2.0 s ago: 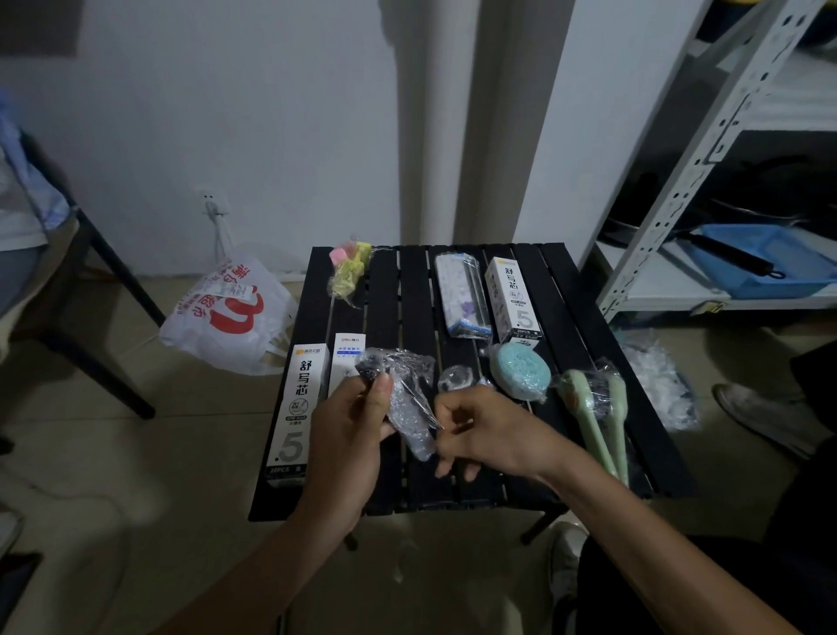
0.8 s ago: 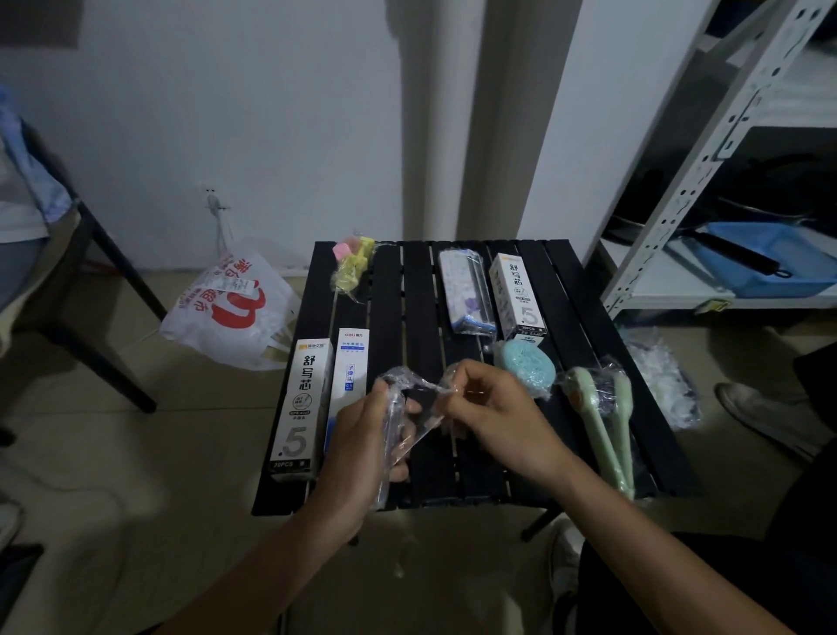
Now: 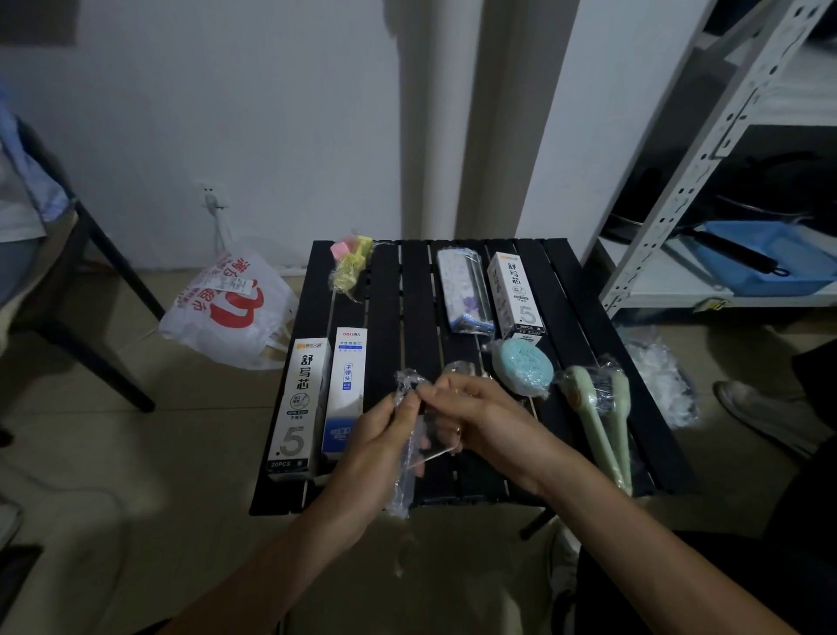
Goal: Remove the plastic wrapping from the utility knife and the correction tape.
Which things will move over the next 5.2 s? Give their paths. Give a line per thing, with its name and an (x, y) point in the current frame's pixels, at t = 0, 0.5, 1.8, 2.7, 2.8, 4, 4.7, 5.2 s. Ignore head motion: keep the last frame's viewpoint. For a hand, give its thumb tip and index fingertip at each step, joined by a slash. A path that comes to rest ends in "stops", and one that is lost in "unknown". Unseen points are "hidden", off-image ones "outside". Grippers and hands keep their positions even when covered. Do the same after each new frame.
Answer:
grey utility knife with black end: (404, 439) (405, 435) (396, 435) (361, 356) (358, 355) (372, 377) (375, 405) (289, 348)
clear plastic knife wrapping: (409, 439) (419, 426) (421, 432) (408, 389) (410, 393) (411, 417) (400, 446) (390, 499)
left hand: (418, 395)/(442, 395) (411, 386)/(427, 397) (384, 372)/(404, 376) (322, 314)/(343, 318) (319, 316)/(341, 319) (346, 328)/(369, 332) (357, 337)/(372, 363) (252, 287)/(268, 304)
right hand: (419, 389)/(436, 413) (441, 380)/(449, 407) (429, 405)/(458, 429) (437, 401)/(462, 422) (438, 394)/(462, 423) (418, 397)/(417, 395) (396, 425)/(451, 471) (399, 497)/(425, 541)

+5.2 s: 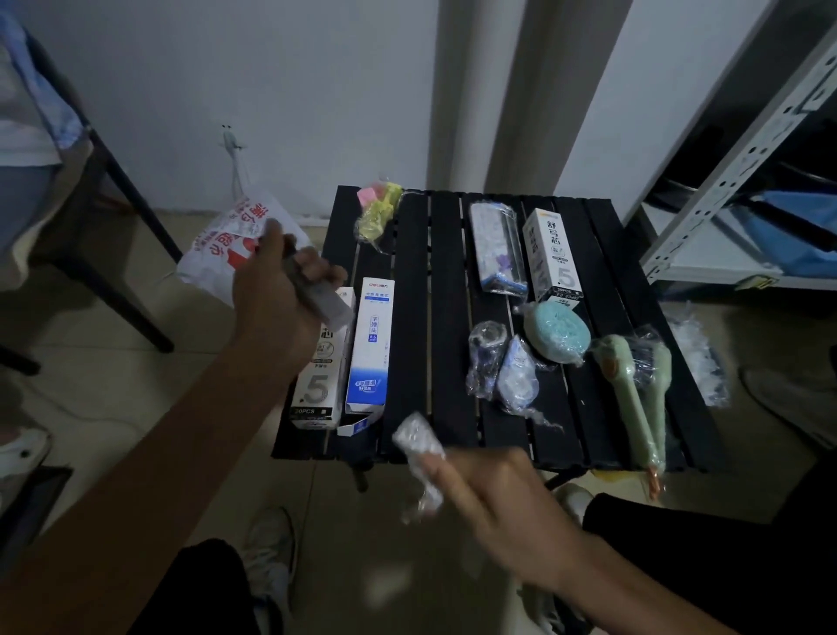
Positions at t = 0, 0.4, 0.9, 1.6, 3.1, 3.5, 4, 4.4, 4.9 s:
grey utility knife with black end: (318, 293) (379, 343) (430, 370) (434, 368) hidden (423, 358) stops
clear plastic knife wrapping: (420, 456) (445, 376) hidden hidden (528, 362) hidden hidden hidden hidden
left hand: (280, 225)/(297, 243) (358, 262)/(373, 284) (426, 293)/(447, 318) (369, 316)/(394, 293) (517, 370)/(522, 360) (589, 363)/(606, 355) (623, 345)/(645, 341) (573, 357)/(589, 353) (477, 378)/(489, 383)
right hand: (430, 454)/(453, 499) (454, 394)/(435, 391) (432, 376)/(448, 399) (427, 370)/(444, 403) (535, 370)/(510, 361) (750, 326)/(748, 330) (731, 370)/(732, 371) (709, 336)/(696, 341) (548, 346)/(570, 363)

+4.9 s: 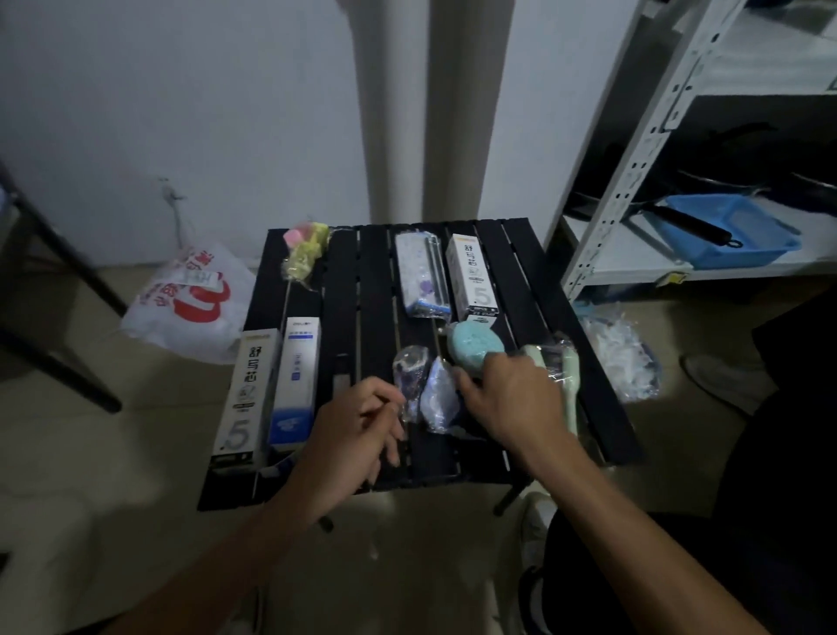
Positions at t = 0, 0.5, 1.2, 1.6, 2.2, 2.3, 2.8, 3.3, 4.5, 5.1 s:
purple correction tape: (411, 377) (411, 377) (415, 385) (411, 384) (402, 392) (398, 391) (405, 372) (418, 374) (425, 366) (439, 362)
clear plastic correction tape wrapping: (411, 378) (411, 378) (415, 385) (411, 384) (399, 391) (395, 390) (396, 373) (399, 374) (420, 379) (430, 374)
wrapped pale blue correction tape: (439, 395) (431, 386) (444, 397) (450, 407) (442, 426) stops
left hand: (391, 404)/(402, 407) (405, 403)/(400, 390) (425, 413)/(407, 438) (425, 402)/(390, 401) (386, 383)/(380, 402) (380, 384)/(376, 407) (346, 362)/(366, 398) (338, 349)/(361, 376) (397, 396)/(393, 401) (399, 393)/(400, 402)
right hand: (458, 364)/(484, 377) (401, 410)/(449, 378) (416, 442)/(461, 377) (435, 437)/(453, 374) (412, 399)/(413, 327) (406, 403)/(403, 337) (382, 389)/(396, 362) (401, 400)/(410, 359) (424, 343)/(402, 344) (441, 334)/(412, 318)

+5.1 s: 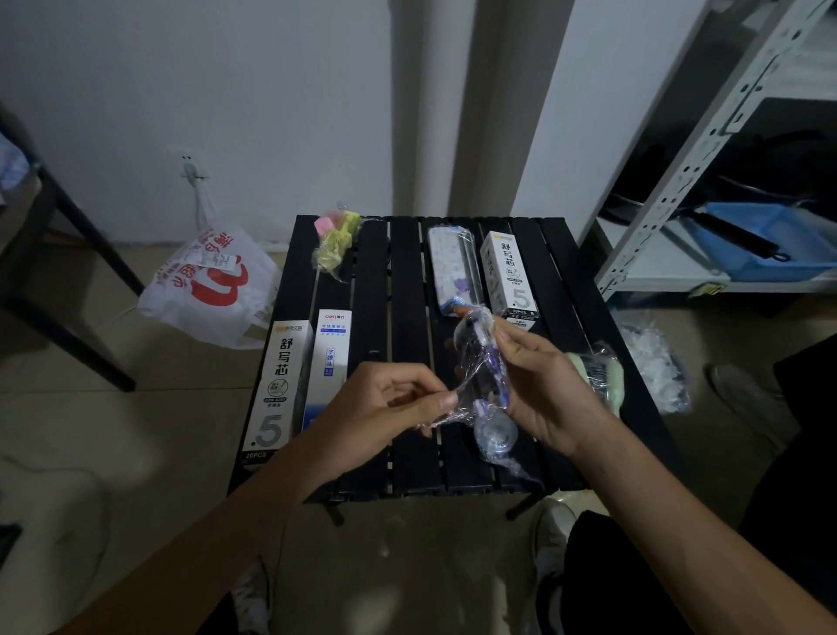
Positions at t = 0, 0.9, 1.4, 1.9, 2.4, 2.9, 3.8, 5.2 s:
purple correction tape: (483, 367) (464, 384) (461, 382) (460, 386) (462, 401) (461, 398) (471, 395) (479, 396)
clear plastic correction tape wrapping: (475, 380) (443, 400) (456, 396) (450, 403) (441, 408) (455, 411) (451, 417) (451, 408)
left hand: (448, 400)/(448, 409) (399, 373)/(410, 381) (451, 404)/(438, 407) (435, 406)/(429, 411) (401, 380)/(398, 394) (450, 407)/(433, 424) (425, 349)/(413, 355) (406, 362)/(410, 364)
right hand: (491, 339)/(458, 320) (442, 404)/(451, 341) (441, 425)/(433, 341) (436, 437)/(433, 354) (439, 429)/(439, 349) (436, 437)/(429, 364) (453, 424)/(445, 352) (467, 427)/(458, 363)

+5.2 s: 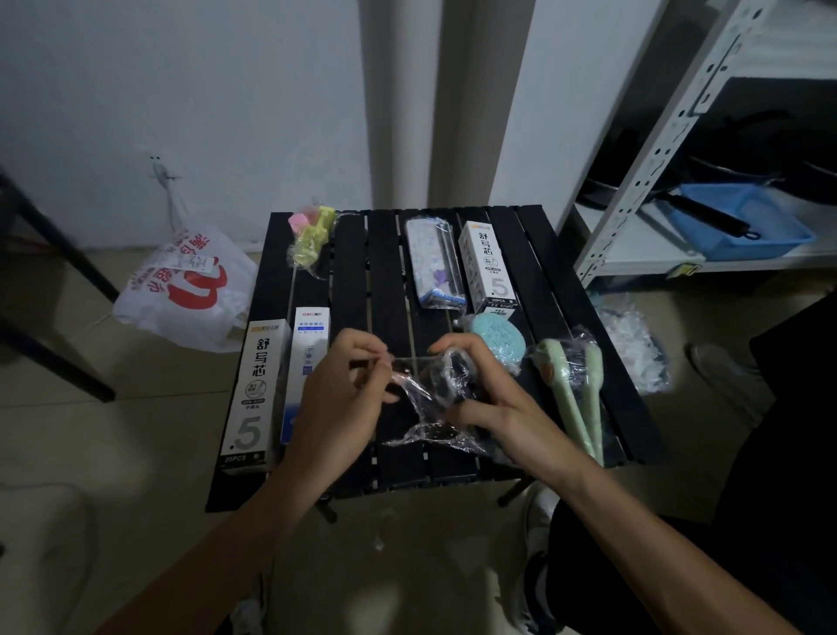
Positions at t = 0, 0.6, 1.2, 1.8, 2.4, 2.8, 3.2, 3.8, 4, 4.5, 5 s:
purple correction tape: (456, 386) (427, 399) (450, 397) (457, 382) (468, 393) (461, 376) (461, 416) (495, 375) (500, 374) (506, 354) (416, 372)
clear plastic correction tape wrapping: (429, 399) (411, 406) (419, 414) (428, 436) (434, 419) (430, 392) (435, 418) (454, 398) (467, 415) (410, 422) (322, 381)
left hand: (383, 356)/(387, 358) (374, 355)/(392, 360) (409, 367)/(415, 376) (430, 357)/(416, 395) (436, 360)/(445, 385) (420, 360)/(417, 392) (436, 361)/(450, 378) (426, 383)/(434, 410) (450, 402)/(445, 435) (397, 371)/(389, 410) (296, 340)/(305, 370)
right hand: (446, 417)/(434, 354) (413, 387)/(405, 349) (449, 364)/(414, 360) (418, 401)/(426, 374) (433, 367)/(437, 353) (462, 331)/(427, 343) (432, 346)/(430, 363) (484, 332)/(479, 351) (495, 333)/(486, 348) (510, 280)/(492, 312) (403, 359)/(402, 342)

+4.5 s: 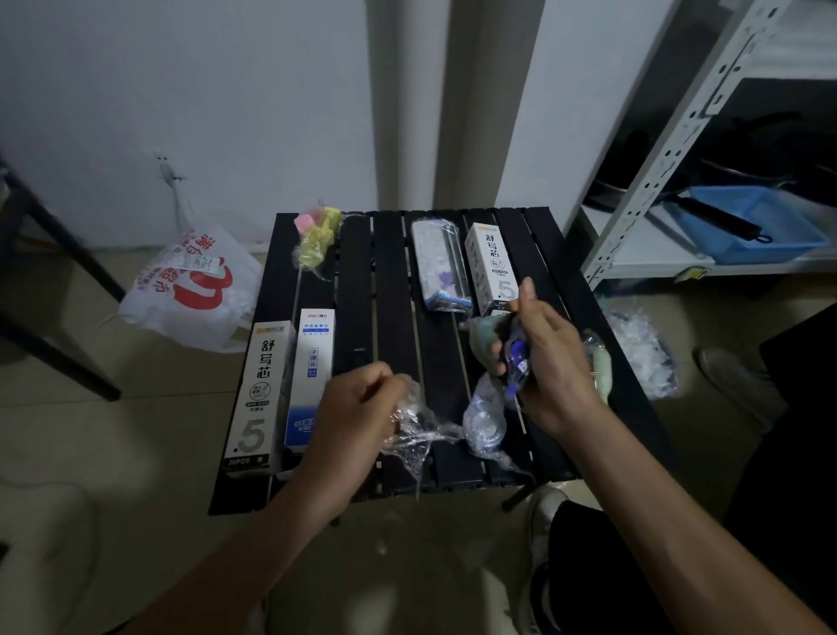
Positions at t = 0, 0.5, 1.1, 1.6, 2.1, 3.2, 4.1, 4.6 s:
purple correction tape: (514, 359) (422, 376) (407, 373) (407, 371) stops
clear plastic correction tape wrapping: (416, 427) (328, 385) (311, 391) (336, 414) (341, 414) (624, 340) hidden hidden
left hand: (403, 375)/(395, 414) (302, 343)/(311, 373) (290, 344)/(282, 381) (324, 356)/(322, 388) (331, 365)/(329, 394) (483, 425)/(507, 398) (469, 424)/(484, 394) (498, 387)/(503, 379)
right hand: (519, 283)/(499, 315) (409, 362)/(408, 345) (403, 362)/(400, 333) (391, 393)/(409, 336) (379, 396)/(400, 336) (620, 324)/(591, 318) (660, 346)/(661, 341) (676, 327)/(665, 336)

